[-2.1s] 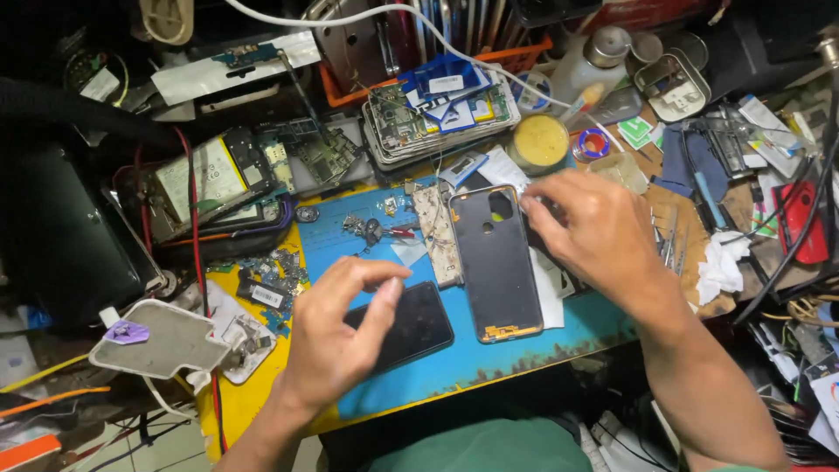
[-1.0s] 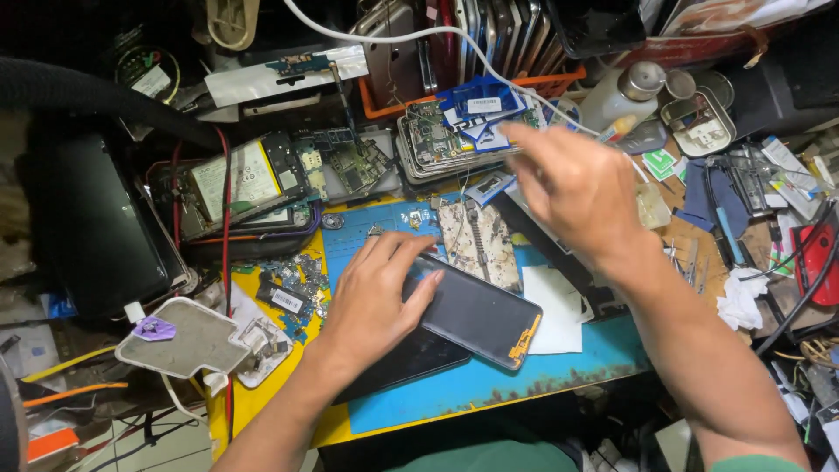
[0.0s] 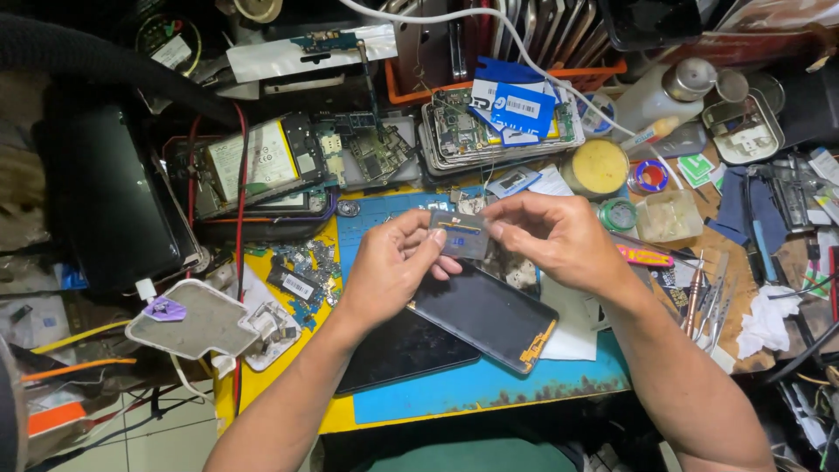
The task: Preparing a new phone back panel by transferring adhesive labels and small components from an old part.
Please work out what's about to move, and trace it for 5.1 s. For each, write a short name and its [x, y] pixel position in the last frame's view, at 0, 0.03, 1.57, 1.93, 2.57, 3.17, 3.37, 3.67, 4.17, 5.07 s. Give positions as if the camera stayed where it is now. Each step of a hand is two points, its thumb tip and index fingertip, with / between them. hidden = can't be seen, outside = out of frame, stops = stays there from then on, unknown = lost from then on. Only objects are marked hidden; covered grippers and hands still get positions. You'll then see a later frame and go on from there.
blue and silver MGKU parts packet: [459, 236] [459, 235] outside outside hidden hidden hidden hidden hidden hidden
blue parts packet with barcode sticker: [522, 110] [522, 110] [522, 110] [522, 110] [517, 105] [493, 196] [469, 228] [462, 231] [444, 222] [448, 226]

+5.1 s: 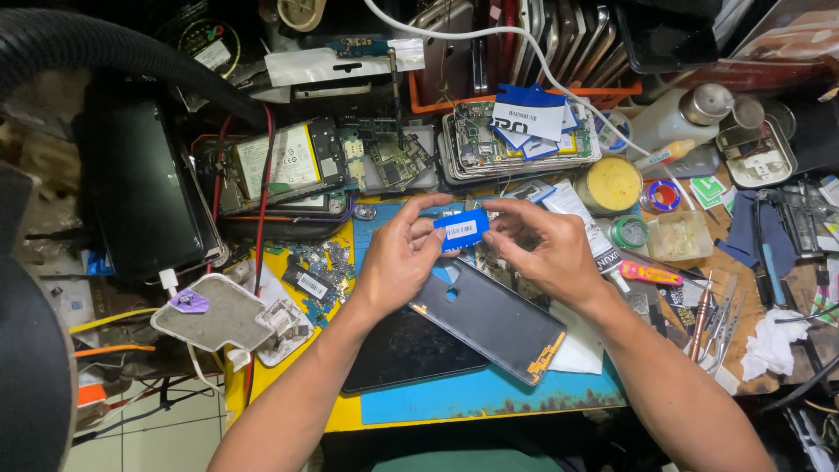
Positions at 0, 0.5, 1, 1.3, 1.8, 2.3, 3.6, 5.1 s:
right hand: [489, 235]/[483, 205] [489, 235]/[484, 205] [491, 235]/[486, 205] [494, 237]/[489, 204] [492, 236]/[488, 203] [492, 235]/[487, 204] [491, 236]/[486, 204] [557, 167]/[552, 146]

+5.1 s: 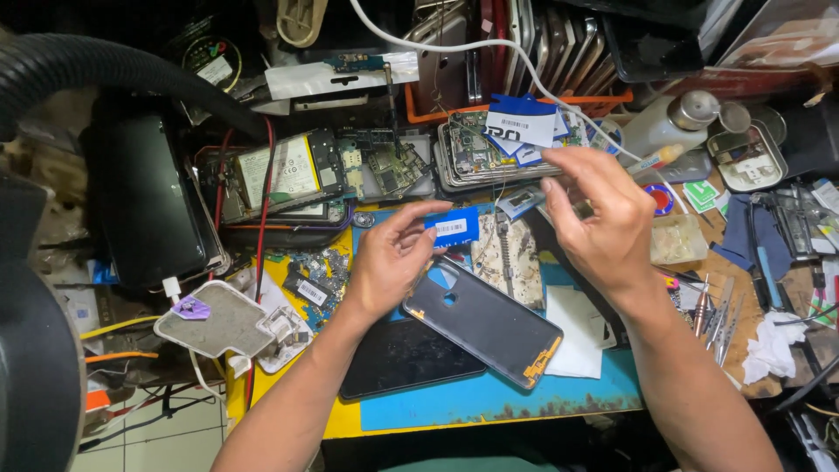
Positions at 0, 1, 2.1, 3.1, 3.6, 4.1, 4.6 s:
blue parts packet with barcode sticker: [451, 228] [445, 216] [428, 218] hidden hidden hidden [427, 221]
blue and white PRO parts packet: [520, 125] [537, 142] [491, 203] [460, 212] [462, 213] [462, 213] [483, 208]
left hand: [429, 234]/[445, 206] [431, 228]/[449, 214] [424, 221]/[431, 198] [430, 225]/[429, 210] [431, 226]/[431, 211] [432, 227]/[432, 212] [444, 247]/[440, 227]
right hand: [549, 174]/[544, 153] [584, 150]/[586, 135] [512, 212]/[518, 214] [483, 222]/[483, 230] [484, 222]/[484, 233] [484, 223]/[483, 234] [500, 220]/[501, 210]

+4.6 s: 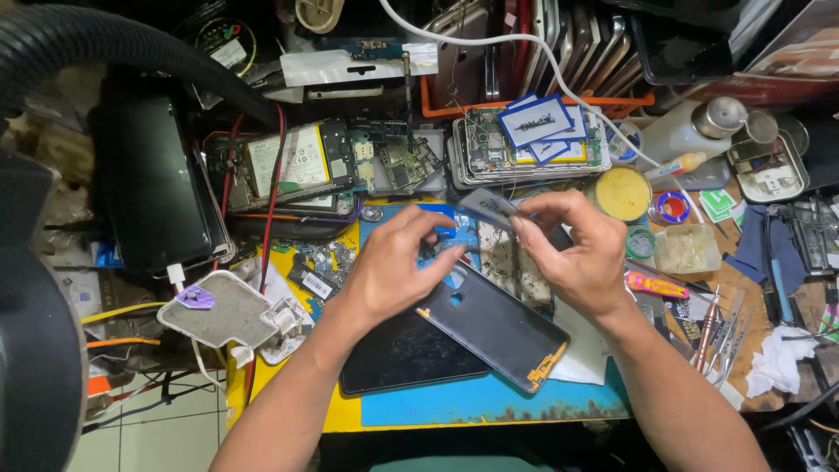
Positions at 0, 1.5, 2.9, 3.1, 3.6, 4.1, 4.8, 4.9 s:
black phone back panel with orange adhesive: [492, 324] [498, 298] [489, 324] stops
blue and white PRO parts packet: [496, 210] [509, 201] [463, 250] [463, 234] [458, 229] [445, 245] [456, 262] [456, 262]
blue and white PRO parts packet: [535, 122] [535, 122] [535, 122] [539, 122] [557, 120] [470, 228] stops
left hand: [453, 248]/[449, 227] [436, 241]/[449, 231] [451, 249]/[449, 235] [444, 233]/[447, 230] [439, 228]/[442, 200] [443, 231]/[454, 227] [451, 245]/[454, 248] [451, 245]/[454, 248]
right hand: [512, 224]/[514, 213] [524, 227]/[530, 166] [489, 243]/[478, 234] [548, 165]/[542, 143] [570, 140]/[563, 132] [495, 238]/[486, 217] [501, 228]/[493, 212] [500, 228]/[493, 212]

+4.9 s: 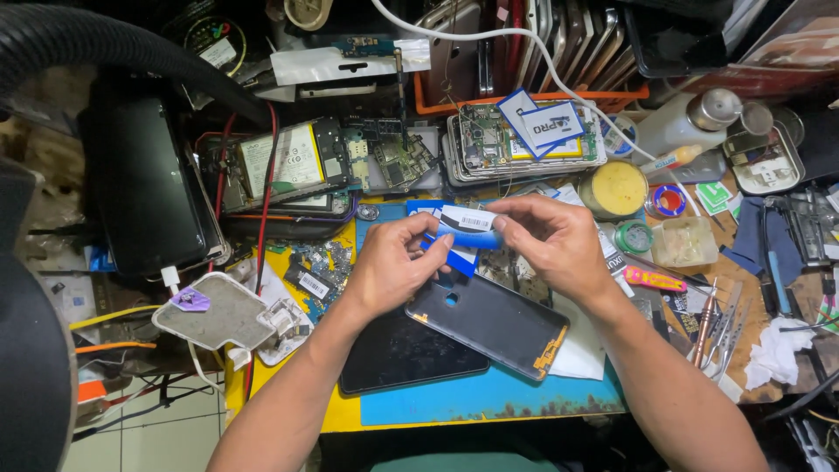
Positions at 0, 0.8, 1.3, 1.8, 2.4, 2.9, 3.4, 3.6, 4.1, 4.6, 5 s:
blue and white PRO parts packet: [454, 258] [454, 258] [453, 257] [456, 255] [455, 249] [449, 222] [442, 193] [437, 191] [456, 240] hidden hidden
blue and white PRO parts packet: [468, 227] [469, 227] [468, 226] [471, 224] [472, 221] [462, 214] [448, 214] [447, 211] [448, 213] [442, 242] [442, 234]
blue and white PRO parts packet: [552, 125] [552, 125] [552, 125] [552, 125] [552, 125] [552, 125] [551, 125] [557, 133] [570, 144] [483, 217] [491, 204]
blue and white PRO packet with SPARE label: [519, 113] [519, 113] [519, 113] [519, 113] [519, 113] [519, 113] [519, 113] [527, 122] [572, 168] [449, 210] [443, 201]
left hand: [448, 241]/[450, 244] [447, 242]/[452, 244] [447, 242]/[453, 243] [447, 243]/[454, 237] [445, 240]/[450, 226] [424, 214]/[436, 191] [433, 222]/[420, 176] [430, 221]/[420, 177] [435, 222]/[436, 186] [432, 212]/[448, 229] [432, 218]/[429, 222]
right hand: [496, 224]/[489, 207] [497, 225]/[491, 210] [498, 224]/[492, 209] [501, 223]/[496, 207] [503, 219]/[498, 202] [487, 232]/[479, 227] [537, 162]/[551, 126] [541, 165]/[556, 135] [606, 160]/[607, 146] [494, 237]/[476, 244] [504, 222]/[496, 228]

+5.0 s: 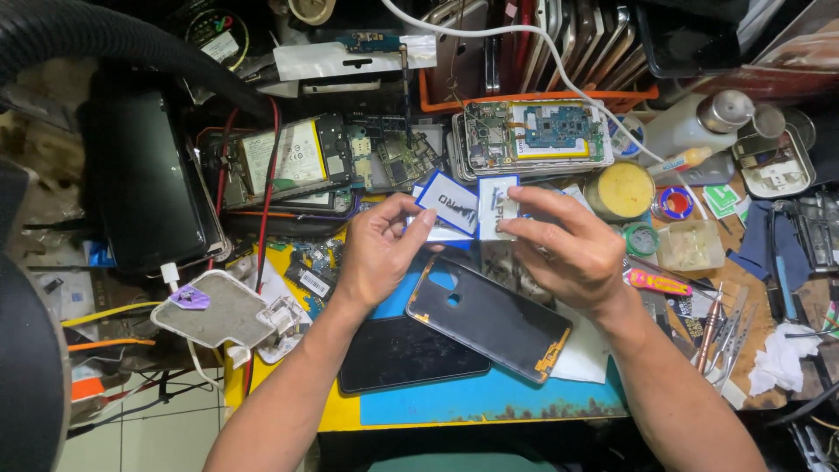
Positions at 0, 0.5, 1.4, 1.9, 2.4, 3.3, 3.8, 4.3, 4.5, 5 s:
blue and white PRO parts packet: [447, 236] [446, 235] [452, 240] [451, 243] [456, 229] [456, 230] [456, 229] [455, 228] [453, 227] [462, 225]
blue and white PRO parts packet: [498, 207] [508, 207] [544, 129] stops
blue and white PRO packet with SPARE label: [448, 202] [451, 203] [460, 210] [460, 210] [506, 190] [507, 192] [511, 185] [515, 186] [508, 187] [506, 198]
left hand: [437, 218]/[434, 222] [435, 219]/[432, 223] [443, 223]/[441, 228] [441, 222]/[439, 227] [445, 234]/[451, 206] [435, 232]/[442, 175] [430, 230]/[442, 178] [426, 230]/[439, 178] [425, 229]/[439, 178] [438, 229]/[443, 185]
right hand: [511, 225]/[503, 231] [534, 214]/[527, 215] [559, 152]/[554, 145] [511, 213]/[496, 204] [544, 197]/[539, 193] [533, 204]/[537, 182] [536, 197]/[547, 173] [539, 199]/[554, 164] [534, 201]/[548, 163] [529, 211]/[538, 196]

